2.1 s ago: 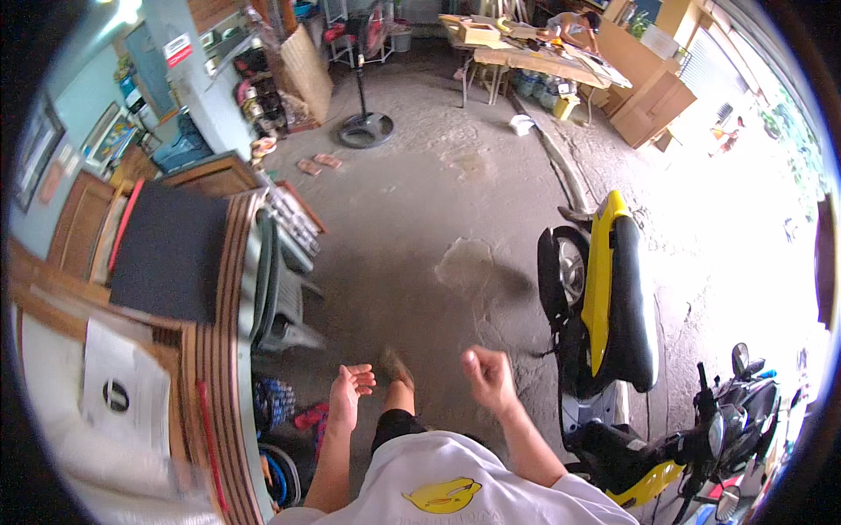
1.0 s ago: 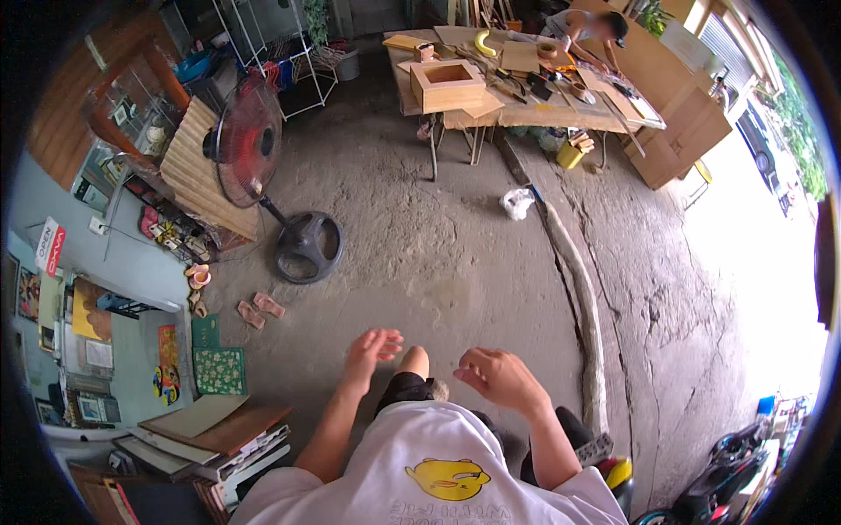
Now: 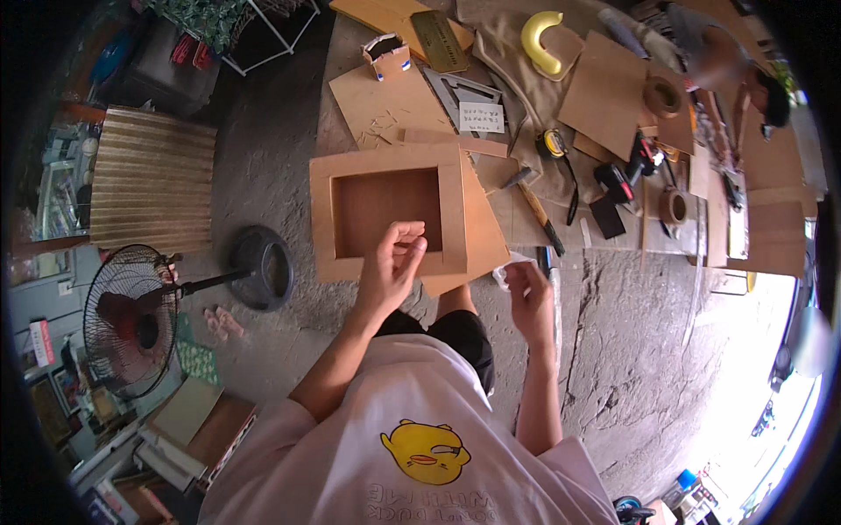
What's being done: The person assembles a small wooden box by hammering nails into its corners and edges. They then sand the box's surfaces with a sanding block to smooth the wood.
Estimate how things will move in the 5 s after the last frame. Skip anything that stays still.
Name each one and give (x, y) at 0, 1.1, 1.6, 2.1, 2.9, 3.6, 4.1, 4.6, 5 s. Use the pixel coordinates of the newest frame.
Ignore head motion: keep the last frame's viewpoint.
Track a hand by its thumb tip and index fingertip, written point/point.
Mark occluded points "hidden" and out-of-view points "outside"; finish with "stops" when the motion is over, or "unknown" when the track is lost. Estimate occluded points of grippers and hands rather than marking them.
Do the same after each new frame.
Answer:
small steel nail: hidden hidden hidden hidden hidden (379, 141) (434, 120) (481, 214) (444, 213)
left hand: (422, 239)/(419, 227) (483, 232)/(457, 210) (487, 236)/(466, 231) (488, 236)/(469, 232) (487, 231)/(468, 225) (486, 228)/(470, 226) (439, 185)/(424, 172) (481, 216)/(467, 202) (440, 218)/(435, 216)
right hand: (512, 271)/(510, 270) (412, 117)/(406, 114) (399, 114)/(395, 110) (396, 118)/(390, 113) (385, 129)/(377, 126) (381, 134)/(379, 128) (440, 115)/(436, 107) (505, 197)/(505, 183) (541, 235)/(549, 219)

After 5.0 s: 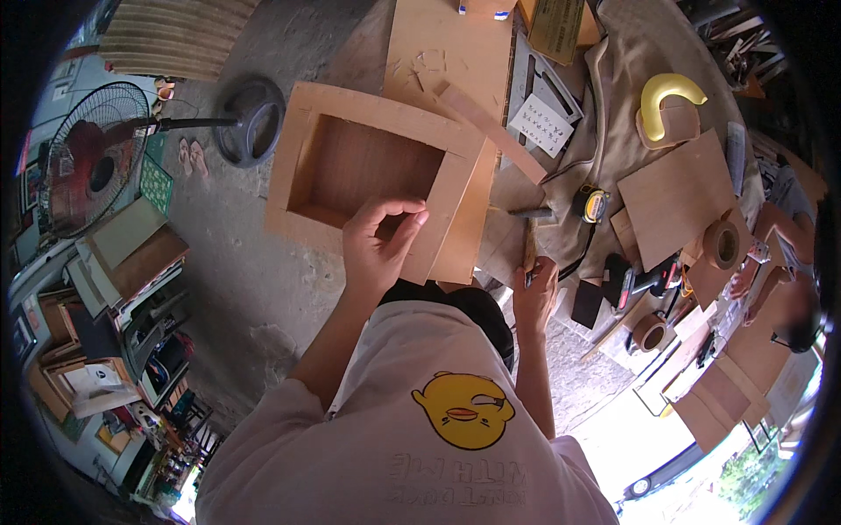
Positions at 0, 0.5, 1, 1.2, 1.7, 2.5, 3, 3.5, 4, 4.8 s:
claw-less hammer with wooden handle: (531, 240) (555, 247) (507, 236) (514, 248) (525, 235) (567, 259) (521, 245) (535, 237) hidden hidden
small steel nail: (428, 210) (458, 199) (460, 196) (462, 195) (470, 201) hidden hidden hidden hidden hidden
left hand: (421, 213)/(416, 207) (453, 206)/(447, 187) (454, 207)/(448, 185) (458, 208)/(446, 181) (464, 212)/(448, 176) (457, 235)/(438, 213) (461, 242)/(441, 219) (479, 213)/(448, 208) (472, 221)/(455, 221) (469, 228)/(456, 217)
right hand: (520, 270)/(538, 262) (535, 278)/(546, 268) (514, 287)/(523, 268) (516, 289)/(522, 272) (526, 289)/(537, 267) (539, 301)/(548, 280) (520, 285)/(528, 277) (537, 264)/(550, 258) (464, 71)/(455, 64) (419, 80)/(404, 74)

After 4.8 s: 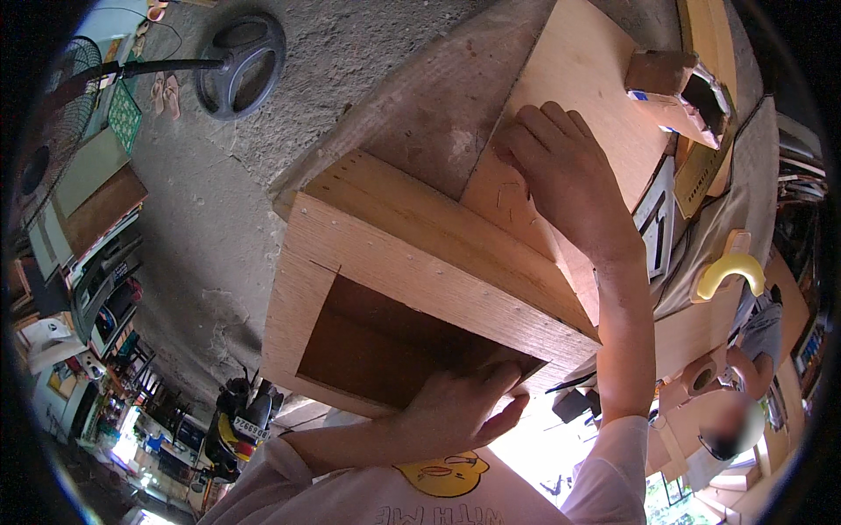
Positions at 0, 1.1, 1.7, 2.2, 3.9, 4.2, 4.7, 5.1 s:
claw-less hammer with wooden handle: hidden hidden hidden hidden (560, 363) (596, 416) (586, 448) (574, 458)
small steel nail: hidden hidden hidden (513, 184) (530, 363) (537, 358) (547, 360) (548, 361)
left hand: (522, 404)/(511, 385) (522, 404)/(509, 382) (519, 407)/(503, 390) (524, 406)/(507, 389) (518, 360)/(527, 364) (520, 355)/(531, 359) (526, 362)/(539, 365) (533, 363)/(540, 364)
right hand: (524, 163)/(508, 146) (546, 198)/(546, 180) (533, 205)/(520, 184) (530, 188)/(532, 172) (537, 365)/(552, 363) (553, 409)/(567, 393) (551, 439)/(563, 418) (546, 440)/(563, 423)

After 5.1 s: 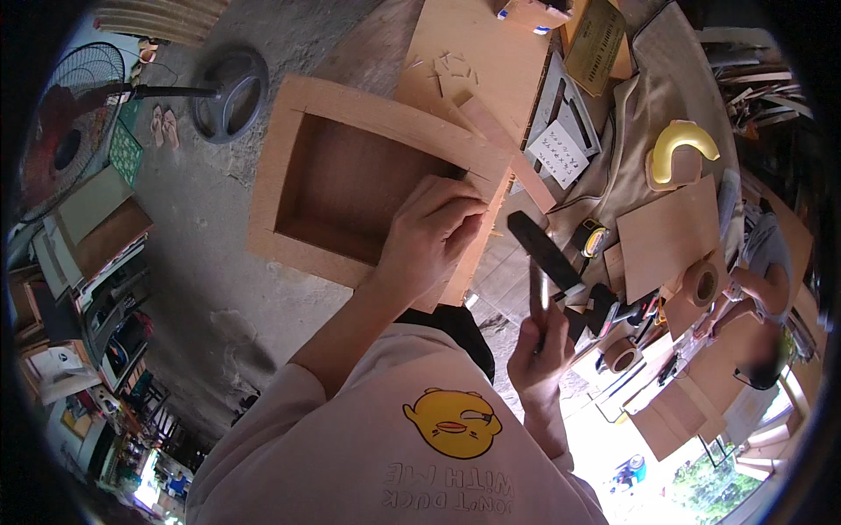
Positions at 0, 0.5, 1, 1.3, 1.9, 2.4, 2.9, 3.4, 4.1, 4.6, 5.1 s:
claw-less hammer with wooden handle: (540, 280) (563, 280) (531, 271) (512, 256) (527, 267) (522, 222) stops
left hand: (479, 217)/(481, 208) (472, 253)/(459, 204) (471, 261)/(461, 214) (469, 262)/(462, 215) (470, 266)/(458, 218) (453, 284)/(451, 239) (456, 294)/(454, 254) (458, 305)/(457, 261) (465, 309)/(459, 262) (463, 308)/(462, 265) (469, 311)/(463, 258)
right hand: (527, 316)/(539, 293) (546, 324)/(561, 299) (523, 314)/(534, 298) (514, 307)/(515, 308) (521, 303)/(528, 289) (534, 268)/(546, 260) (510, 123)/(510, 111) (480, 81)/(479, 70) (476, 71)/(476, 62) (470, 70)/(471, 63) (448, 66)/(436, 54)

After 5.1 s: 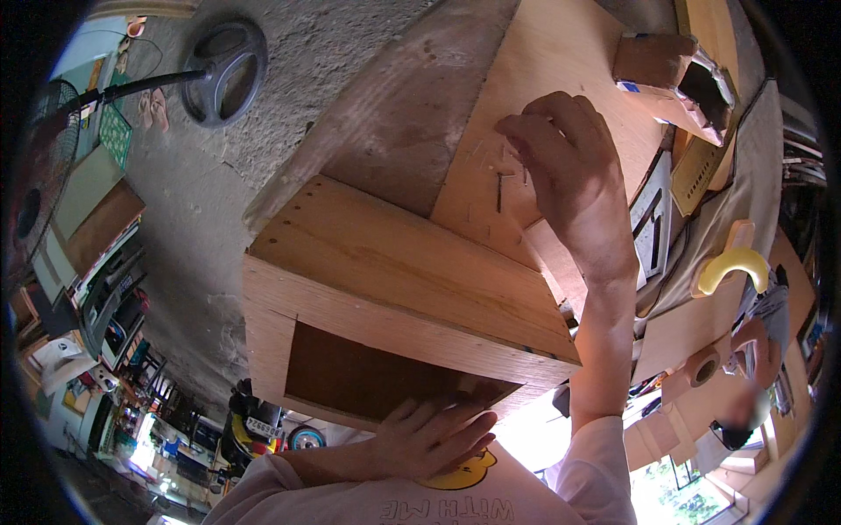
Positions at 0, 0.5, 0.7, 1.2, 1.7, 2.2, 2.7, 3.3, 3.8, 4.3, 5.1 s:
small torn cardboard nail box: (675, 87) (675, 87) (675, 87) (675, 87) (675, 87) (675, 87) (675, 87) (675, 87) (675, 87) (682, 91) (618, 67)
thin plywood strip: (556, 262) (556, 262) (556, 262) (556, 262) (556, 262) (554, 247) (591, 250) hidden hidden (585, 271) (585, 271)
left hand: (486, 448)/(492, 416) (487, 449)/(494, 418) (487, 449)/(494, 418) (487, 450)/(494, 417) (486, 448)/(493, 416) (416, 468)/(425, 446) (453, 118)/(473, 95) (413, 164)/(421, 146) (411, 139)/(419, 124) (690, 75)/(707, 71) (610, 103)/(632, 29)
right hand: (522, 148)/(511, 130) (530, 155)/(522, 135) (520, 163)/(512, 144) (513, 195)/(492, 175) (521, 201)/(509, 175) (538, 235)/(555, 207) (584, 236)/(597, 211) (537, 178)/(542, 151) (553, 180)/(551, 162) (731, 138)/(741, 138) (657, 59)/(664, 61)

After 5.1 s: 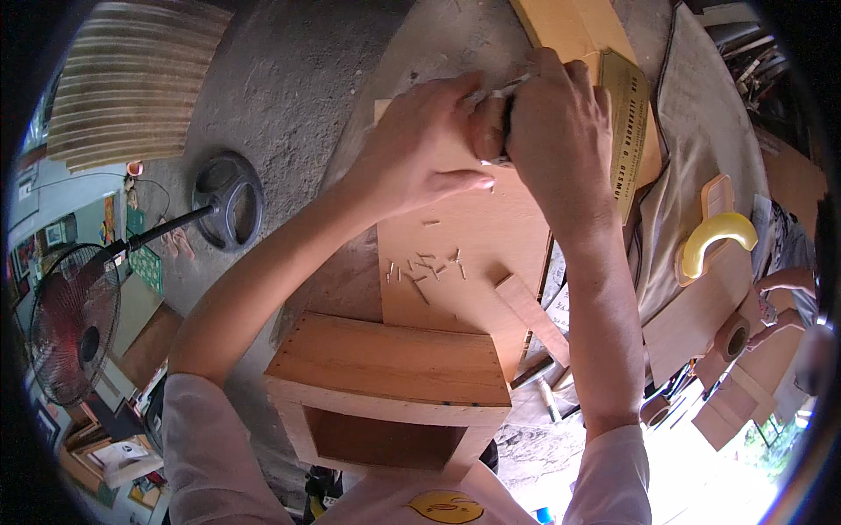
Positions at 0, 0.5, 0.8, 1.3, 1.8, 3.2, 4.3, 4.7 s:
small torn cardboard nail box: (499, 125) (502, 119) (503, 115) (538, 113) (544, 110) (537, 112) hidden hidden
bunch of small nails: hidden hidden hidden (549, 195) (471, 234) stops
small steel nail: hidden hidden hidden hidden (497, 230) (511, 232) (486, 411) (489, 399)
left hand: (489, 176)/(476, 98) (493, 164)/(482, 93) (495, 165)/(482, 92) (488, 156)/(480, 87) (497, 155)/(487, 78) (491, 164)/(485, 90) (475, 413)/(475, 420) (486, 404)/(481, 406)
right hand: (517, 104)/(530, 97) (530, 108)/(526, 86) (522, 113)/(519, 94) (563, 197)/(567, 184) (513, 242)/(513, 222) (522, 231)/(522, 226) (543, 388)/(563, 378) (548, 397)/(561, 389)

